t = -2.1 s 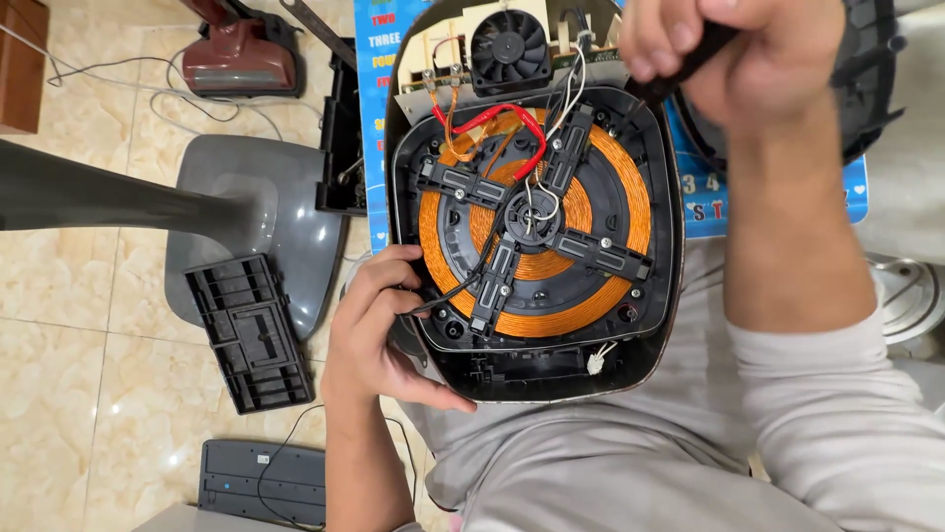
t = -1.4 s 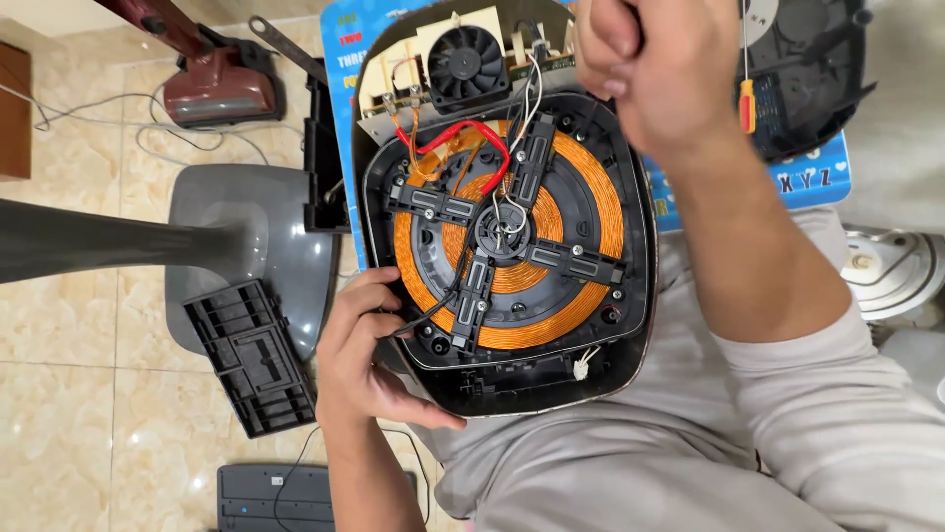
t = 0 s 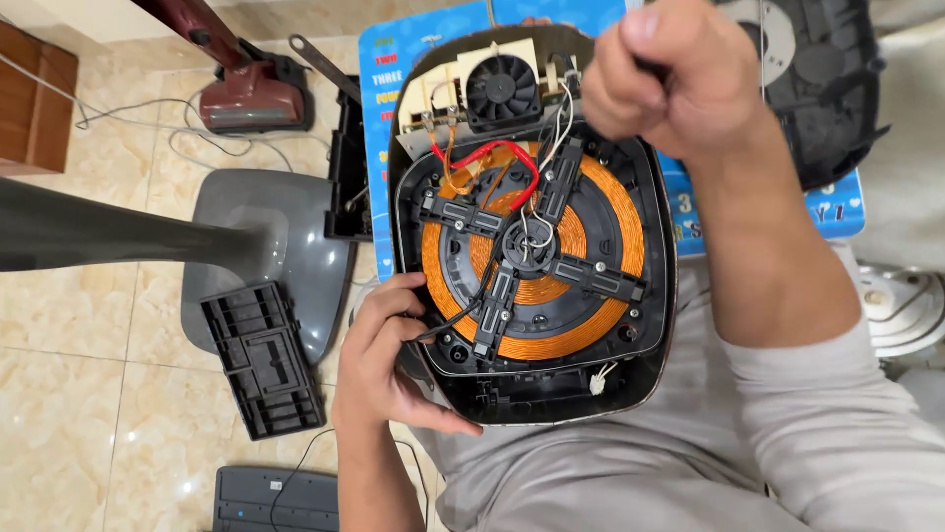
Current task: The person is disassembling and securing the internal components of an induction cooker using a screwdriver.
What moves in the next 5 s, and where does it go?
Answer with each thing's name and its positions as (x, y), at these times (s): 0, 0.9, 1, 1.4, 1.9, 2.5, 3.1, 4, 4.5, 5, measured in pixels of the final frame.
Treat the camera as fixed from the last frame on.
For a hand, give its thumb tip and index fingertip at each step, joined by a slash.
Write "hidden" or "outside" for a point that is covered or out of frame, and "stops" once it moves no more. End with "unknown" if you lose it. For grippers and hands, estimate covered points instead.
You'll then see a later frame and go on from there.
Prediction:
black-handled screwdriver: (647, 68) hidden hidden hidden (641, 90) (628, 97) (637, 86) hidden hidden hidden
right hand: (645, 26)/(665, 91) (653, 28)/(655, 100) (642, 38)/(648, 103) (667, 32)/(712, 66) (624, 51)/(623, 93) (640, 26)/(639, 93) outside/(698, 22) unknown

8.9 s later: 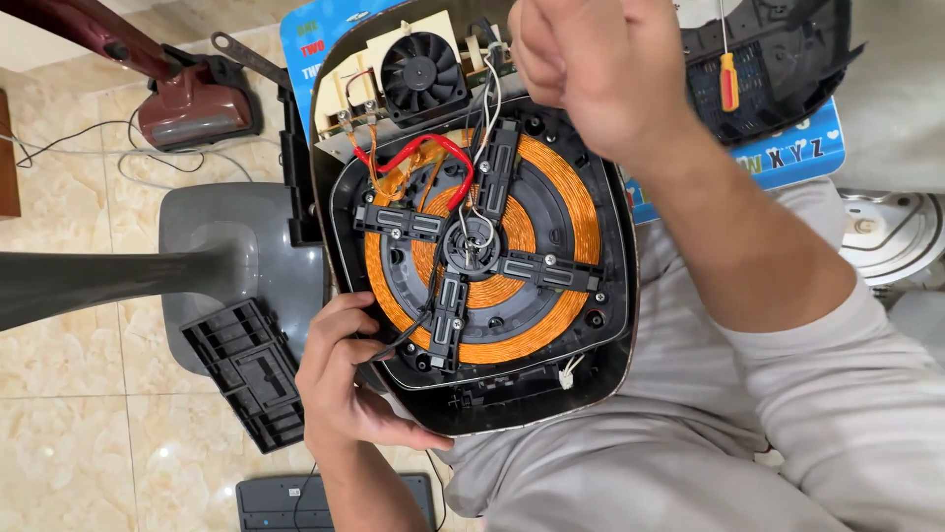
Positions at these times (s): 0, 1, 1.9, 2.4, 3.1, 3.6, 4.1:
black-handled screwdriver: hidden hidden hidden hidden (287, 232) (267, 244) (274, 246)
left hand: (463, 437)/(383, 357) (462, 438)/(385, 361) (466, 439)/(389, 361) (482, 442)/(396, 373) (530, 422)/(447, 371) stops
right hand: outside/(571, 64) (550, 21)/(568, 75) (556, 19)/(586, 80) outside/(593, 47) (251, 232)/(306, 221) (222, 265)/(293, 239) (236, 272)/(274, 236)

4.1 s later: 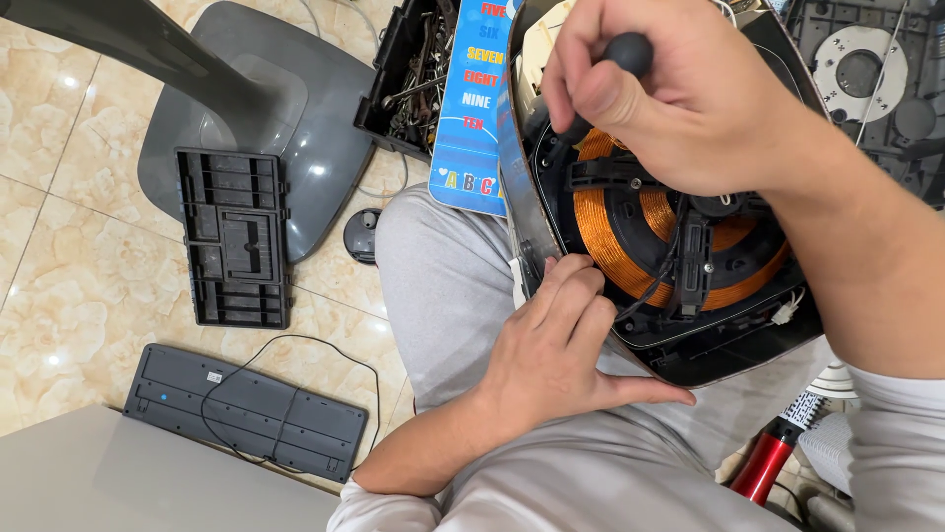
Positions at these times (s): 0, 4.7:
opened induction cooker with copper coil: (704, 195) (713, 177)
black-handled screwdriver: (602, 92) (624, 121)
left hand: (691, 391)/(608, 316) (625, 155)/(540, 162)
right hand: (578, 94)/(567, 87) (677, 121)/(648, 112)

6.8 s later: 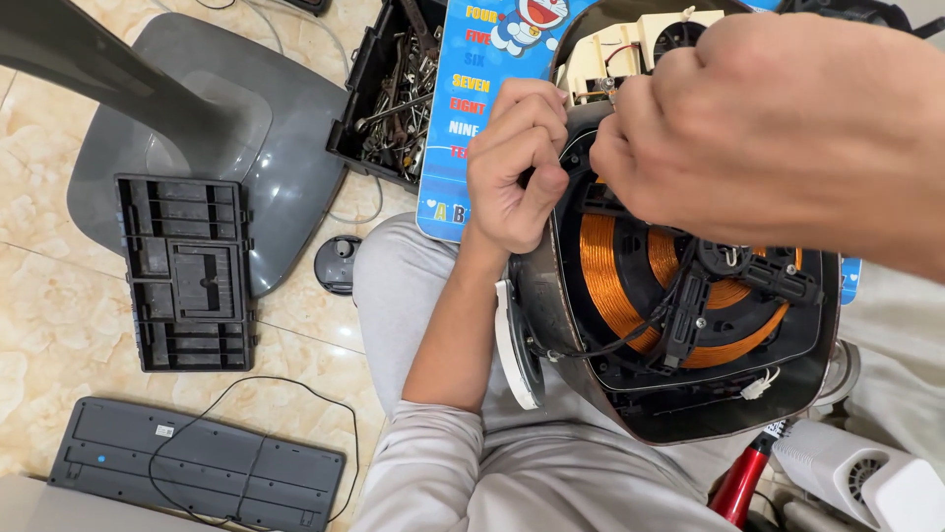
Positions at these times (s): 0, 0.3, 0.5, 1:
right hand: (665, 115)/(714, 128) (668, 130)/(727, 168) (681, 119)/(735, 163) (672, 154)/(705, 165)

